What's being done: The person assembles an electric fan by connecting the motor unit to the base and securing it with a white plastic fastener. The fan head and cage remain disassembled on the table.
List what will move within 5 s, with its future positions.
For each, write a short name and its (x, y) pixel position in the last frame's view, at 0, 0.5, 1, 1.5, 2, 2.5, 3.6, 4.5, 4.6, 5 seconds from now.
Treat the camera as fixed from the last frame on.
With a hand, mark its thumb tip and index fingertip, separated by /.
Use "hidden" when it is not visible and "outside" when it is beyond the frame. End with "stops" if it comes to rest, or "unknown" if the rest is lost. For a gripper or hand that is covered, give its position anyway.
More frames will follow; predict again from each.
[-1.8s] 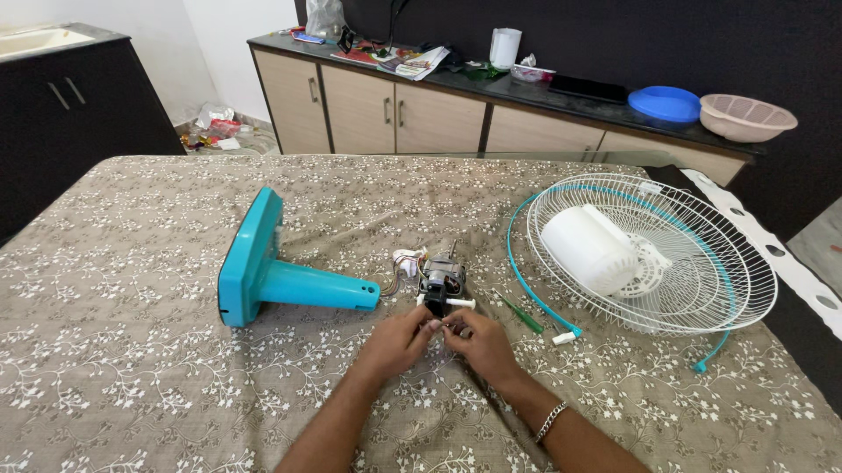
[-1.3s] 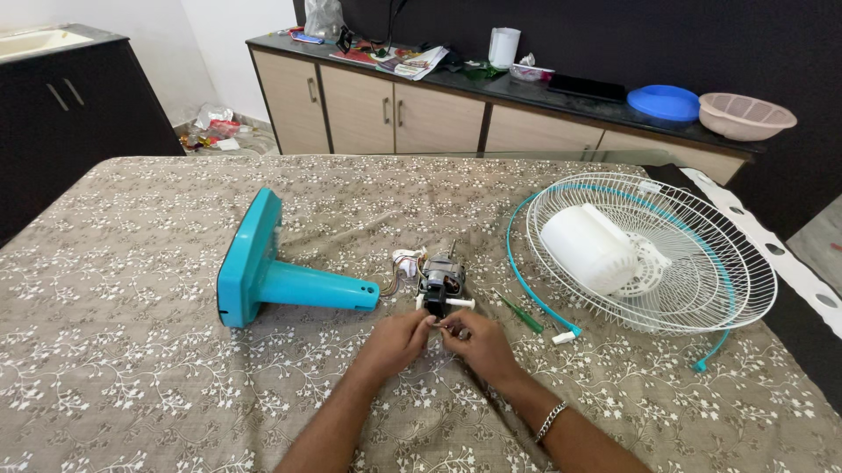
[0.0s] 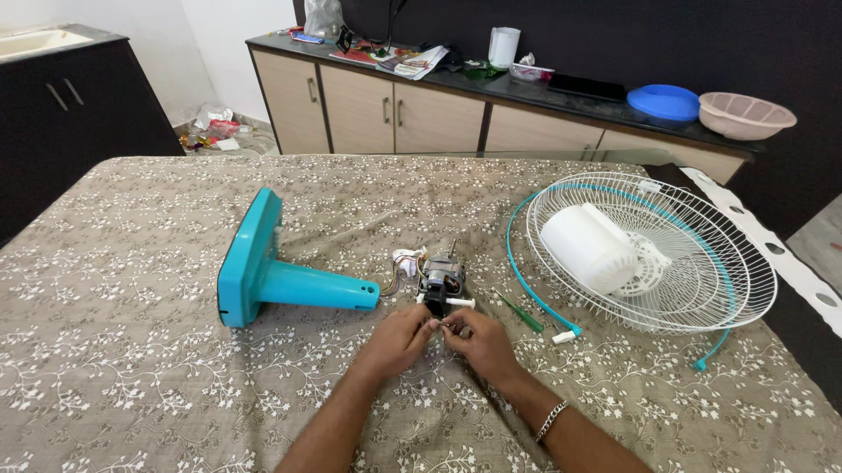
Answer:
small metal link strip: (441, 326) (439, 326) (441, 325) (440, 324) (441, 323) (440, 325) (453, 328) (478, 295) (481, 291) (489, 281)
left hand: (436, 321)/(428, 320) (433, 317)/(425, 323) (432, 318)/(429, 328) (433, 317)/(435, 324) (438, 326)/(424, 331) (434, 321)/(425, 329) (427, 311)/(428, 303) (410, 298)/(397, 281) stops
right hand: (444, 334)/(447, 323) (442, 338)/(444, 325) (444, 334)/(446, 323) (445, 334)/(449, 325) (445, 333)/(450, 325) (443, 336)/(447, 326) (457, 302)/(449, 302) (486, 269)/(497, 282) (487, 272)/(497, 281) (489, 260)/(495, 261)

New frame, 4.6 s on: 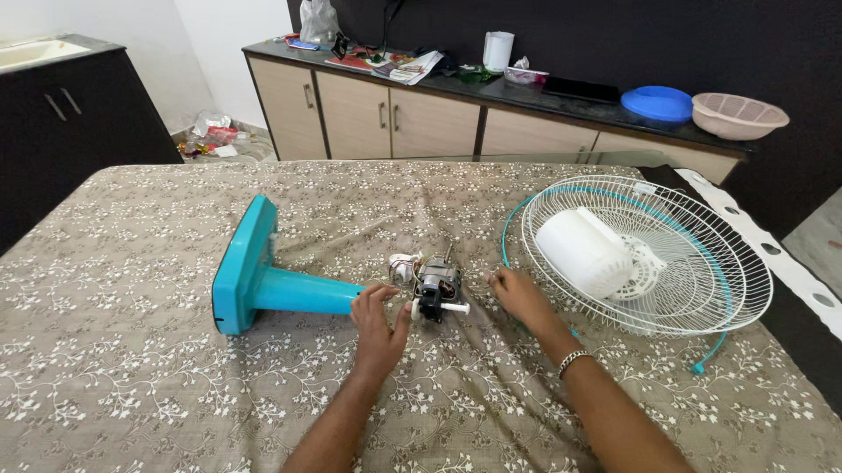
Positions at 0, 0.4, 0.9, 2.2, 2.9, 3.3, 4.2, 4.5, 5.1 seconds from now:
teal fan base: (267, 281) (267, 281) (267, 283) (294, 292) (296, 298) (306, 293) (292, 294) (279, 294) (280, 295)
left hand: (409, 305)/(396, 290) (410, 305)/(395, 291) (365, 291)/(350, 299) (358, 296)/(345, 295) (374, 312)/(373, 310) (378, 311)/(386, 325) (375, 331)/(383, 291) (398, 299)/(381, 264) (395, 310)/(394, 298)
right hand: (485, 279)/(495, 287) (487, 266)/(494, 267) (471, 268)/(483, 268) (445, 316)/(444, 287) (512, 304)/(510, 295) (500, 302)/(501, 298) (421, 300)/(438, 257) (426, 310)/(438, 265) (427, 316)/(437, 275)

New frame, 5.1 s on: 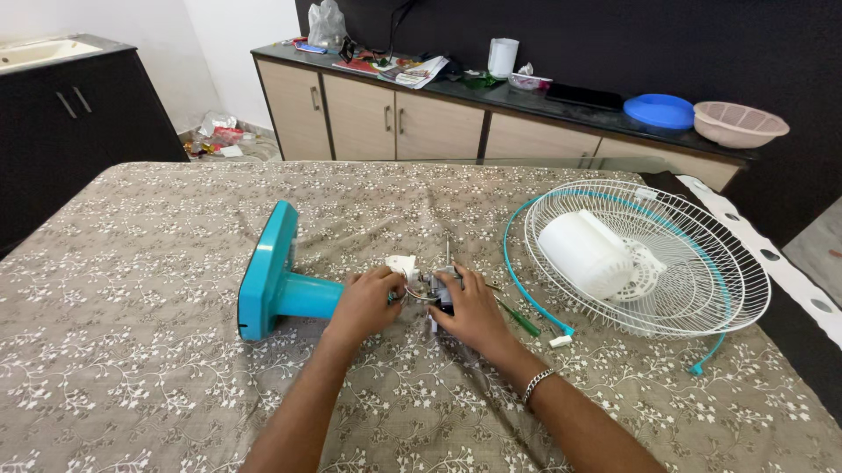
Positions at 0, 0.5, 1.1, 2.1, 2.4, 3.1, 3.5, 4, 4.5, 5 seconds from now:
teal fan base: (288, 288) (287, 289) (289, 286) (273, 284) (275, 283) (271, 283) (265, 285) (267, 284) (273, 284) (275, 284)
left hand: (399, 305)/(398, 293) (372, 333)/(375, 293) (358, 304)/(327, 305) (339, 279)/(328, 279) (338, 280)/(328, 280) (334, 277)/(324, 277) (329, 277)/(320, 276) (339, 280)/(323, 276) (345, 281)/(335, 272) (347, 279)/(315, 282)
right hand: (430, 311)/(440, 271) (424, 303)/(440, 268) (405, 291)/(377, 282) (392, 300)/(397, 290) (415, 291)/(406, 278) (401, 281)/(397, 272) (392, 285)/(405, 286) (389, 287)/(399, 287) (413, 279)/(402, 278) (395, 295)/(395, 288)

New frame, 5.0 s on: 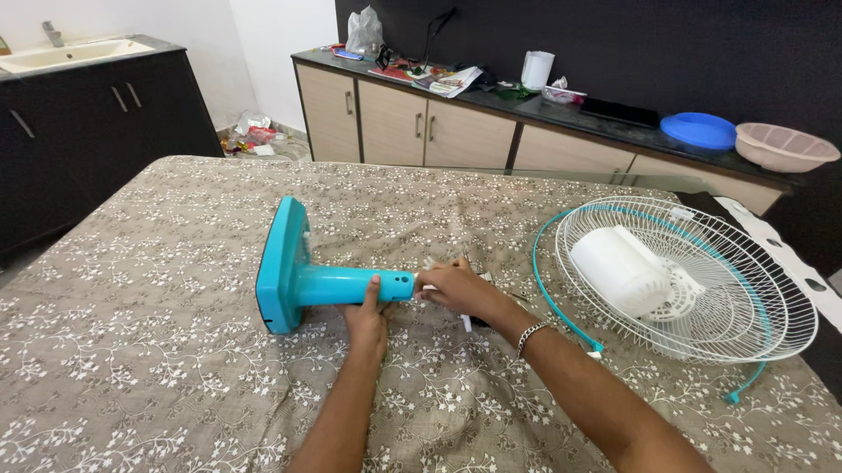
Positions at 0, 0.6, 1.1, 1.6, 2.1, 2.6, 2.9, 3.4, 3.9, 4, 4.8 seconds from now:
left hand: (376, 280)/(344, 281) (366, 281)/(349, 279) (367, 282)/(351, 277) (370, 288)/(364, 272) (369, 297)/(365, 269) (376, 298)/(375, 272) (375, 295)/(374, 273) (378, 298)/(376, 272) (375, 297)/(378, 276) (374, 297)/(378, 276) (372, 287)/(376, 279)
right hand: (422, 299)/(422, 292) (422, 291)/(413, 279) (422, 290)/(417, 282) (424, 285)/(421, 273) (425, 288)/(415, 277) (421, 289)/(414, 278) (426, 288)/(417, 266) (426, 283)/(405, 260) (419, 292)/(423, 288) (419, 296)/(421, 291) (439, 294)/(430, 286)

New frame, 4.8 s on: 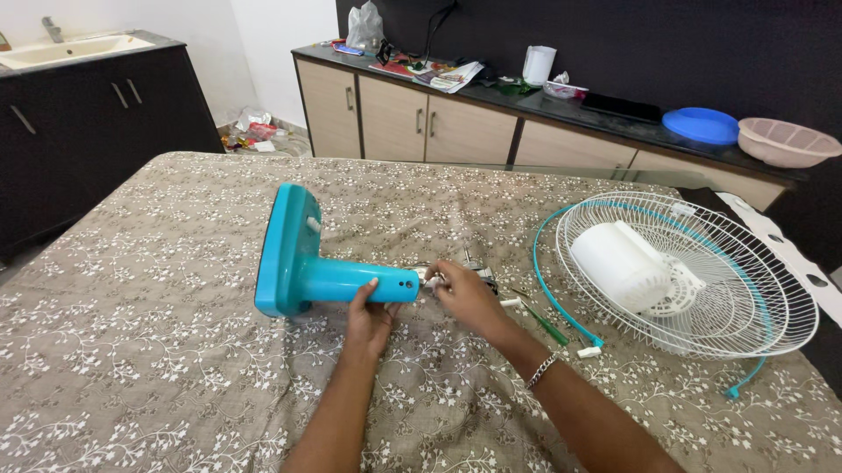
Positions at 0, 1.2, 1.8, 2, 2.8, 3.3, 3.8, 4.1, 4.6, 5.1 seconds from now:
fan motor with wires: (480, 282) (475, 299) (480, 299) (477, 300) (475, 302) (475, 306) (474, 303) (474, 302) stops
left hand: (373, 281)/(377, 273) (362, 272)/(383, 270) (360, 272)/(386, 269) (358, 272)/(386, 269) (430, 304)/(425, 270) (431, 305)/(422, 284) (431, 301)/(421, 287) (430, 296)/(421, 286) (425, 301)/(417, 300) (465, 347)/(453, 316)
right hand: (440, 287)/(431, 280) (457, 293)/(473, 262) (461, 293)/(463, 266) (457, 292)/(459, 271) (463, 282)/(465, 275) (469, 276)/(466, 275) (473, 267)/(466, 275) (473, 260)/(462, 269) (501, 286)/(499, 287) (495, 320)/(496, 318)

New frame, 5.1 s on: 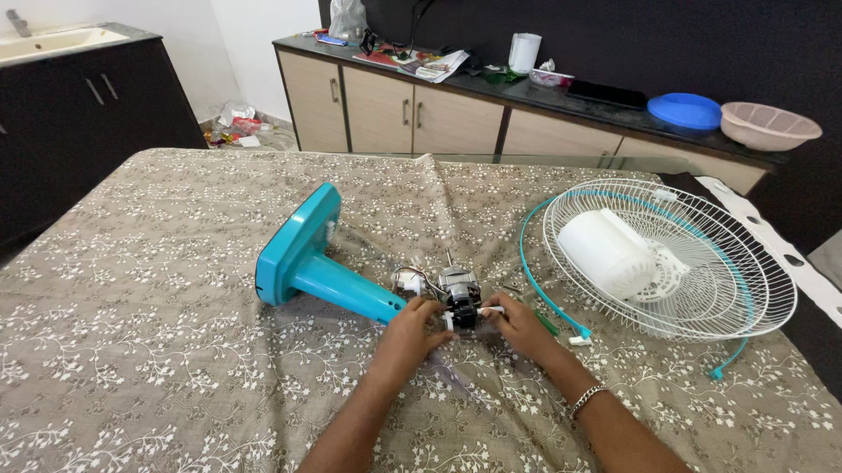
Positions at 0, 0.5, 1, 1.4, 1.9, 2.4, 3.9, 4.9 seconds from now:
left hand: (455, 341)/(443, 310) (454, 339)/(444, 314) (452, 338)/(444, 313) (449, 337)/(442, 310) (443, 334)/(440, 306) (449, 338)/(436, 302) (448, 339)/(439, 307) (465, 333)/(437, 289)

